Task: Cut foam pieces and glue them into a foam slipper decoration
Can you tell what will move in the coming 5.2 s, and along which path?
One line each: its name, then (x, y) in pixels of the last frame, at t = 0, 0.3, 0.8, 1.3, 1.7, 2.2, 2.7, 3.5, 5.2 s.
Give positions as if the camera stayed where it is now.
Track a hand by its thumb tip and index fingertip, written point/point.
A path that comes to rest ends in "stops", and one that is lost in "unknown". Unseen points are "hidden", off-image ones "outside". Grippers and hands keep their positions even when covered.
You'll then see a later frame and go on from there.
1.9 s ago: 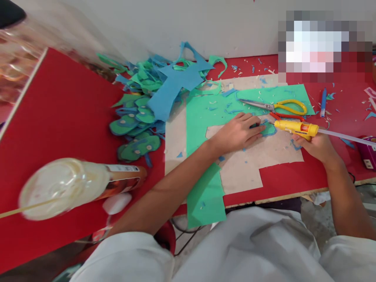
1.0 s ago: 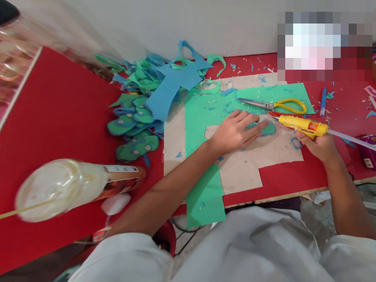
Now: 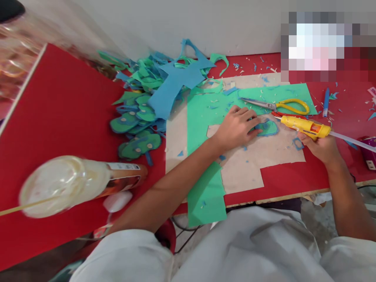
yellow hot glue gun: (307, 128) (304, 129) (296, 129) (301, 128) (293, 132) (290, 131) (288, 131) (287, 131) (298, 125)
left hand: (261, 130)/(260, 123) (260, 130)/(261, 123) (261, 129)/(261, 124) (260, 127)/(259, 126) (245, 102)/(245, 106) (249, 103)/(249, 108) (248, 103)/(252, 105) (250, 104)/(255, 107) (253, 115)/(254, 118)
right hand: (296, 134)/(296, 132) (292, 137)/(293, 135) (286, 136)/(287, 135) (290, 135)/(291, 136) (283, 139)/(289, 141) (282, 138)/(286, 139) (281, 138)/(283, 135) (279, 138)/(284, 136) (287, 133)/(290, 137)

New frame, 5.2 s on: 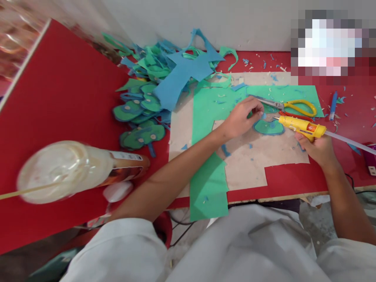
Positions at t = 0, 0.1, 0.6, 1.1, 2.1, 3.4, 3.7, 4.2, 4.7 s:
yellow hot glue gun: (304, 127) (304, 127) (304, 128) (303, 128) (303, 129) (328, 116) (360, 105) (319, 114) (336, 115)
left hand: (260, 113)/(260, 116) (261, 115)/(260, 118) (261, 120)/(262, 122) (261, 120)/(264, 123) (264, 136)/(264, 128) (264, 134)/(263, 129) (264, 133)/(262, 129) (264, 133)/(262, 129) (261, 127)/(268, 118)
right hand: (294, 134)/(295, 138) (293, 134)/(295, 137) (293, 135)/(295, 136) (291, 135)/(297, 138) (292, 135)/(295, 136) (318, 121)/(310, 130) (360, 107)/(339, 120) (309, 121)/(309, 129) (321, 119)/(322, 128)

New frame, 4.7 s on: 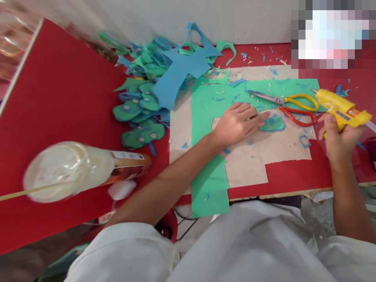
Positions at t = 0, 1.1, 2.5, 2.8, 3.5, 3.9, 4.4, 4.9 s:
yellow hot glue gun: (340, 109) (283, 86) (301, 94) (308, 92) (346, 104) (358, 112) stops
left hand: (261, 123)/(268, 114) (264, 124)/(268, 115) (259, 114)/(263, 108) (248, 104)/(258, 93) (245, 105)/(258, 98) (258, 116)/(262, 112) (257, 119)/(258, 116) (257, 113)/(258, 103)
right hand: (323, 114)/(325, 123) (276, 95)/(287, 110) (292, 102)/(295, 113) (296, 103)/(301, 106) (340, 123)/(342, 108) (354, 129)/(365, 113) (356, 97)/(347, 78) (301, 93)/(289, 92)

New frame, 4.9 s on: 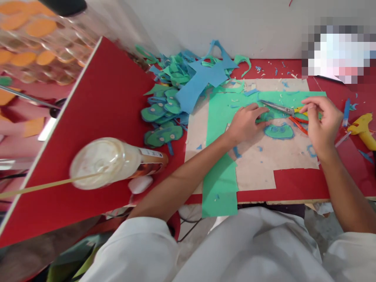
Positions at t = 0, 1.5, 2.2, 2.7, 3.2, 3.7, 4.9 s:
left hand: (266, 121)/(267, 112) (269, 127)/(272, 130) (271, 127)/(268, 128) (268, 121)/(267, 123) (232, 79)/(222, 104) (239, 90)/(223, 106) (163, 170)/(119, 157)
right hand: (310, 106)/(299, 105) (273, 125)/(275, 127) (277, 123)/(275, 126) (277, 124)/(274, 123) (283, 120)/(277, 118) (284, 120)/(278, 120) (285, 121)/(279, 124)

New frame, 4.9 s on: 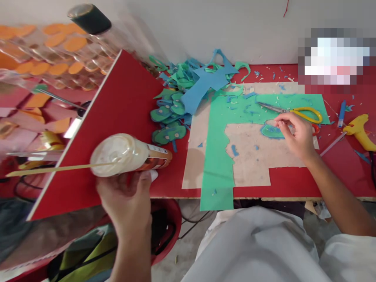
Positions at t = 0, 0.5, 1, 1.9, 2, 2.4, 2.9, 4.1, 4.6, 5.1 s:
lidded plastic drink cup with straw: (130, 155) (133, 155) (167, 169) (283, 214) (282, 215) (283, 226) (282, 222) (280, 221) (274, 214) (208, 174)
left hand: (167, 165)/(129, 152) (160, 155)/(137, 146) unknown
right hand: (278, 121)/(274, 124) (281, 119)/(276, 123) (285, 116)/(280, 118) (290, 113)/(284, 115) stops

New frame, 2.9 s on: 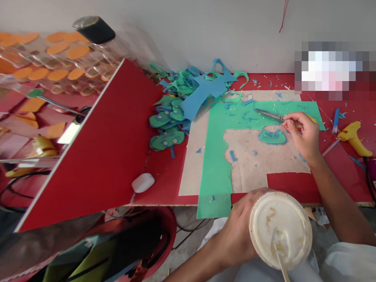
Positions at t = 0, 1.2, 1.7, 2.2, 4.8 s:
lidded plastic drink cup with straw: (280, 230) (279, 229) (273, 221) (207, 180) (143, 154)
left hand: (281, 252)/(272, 197) (280, 250)/(273, 197) (275, 241)/(266, 194) (227, 190)/(210, 172) (158, 167)/(151, 168)

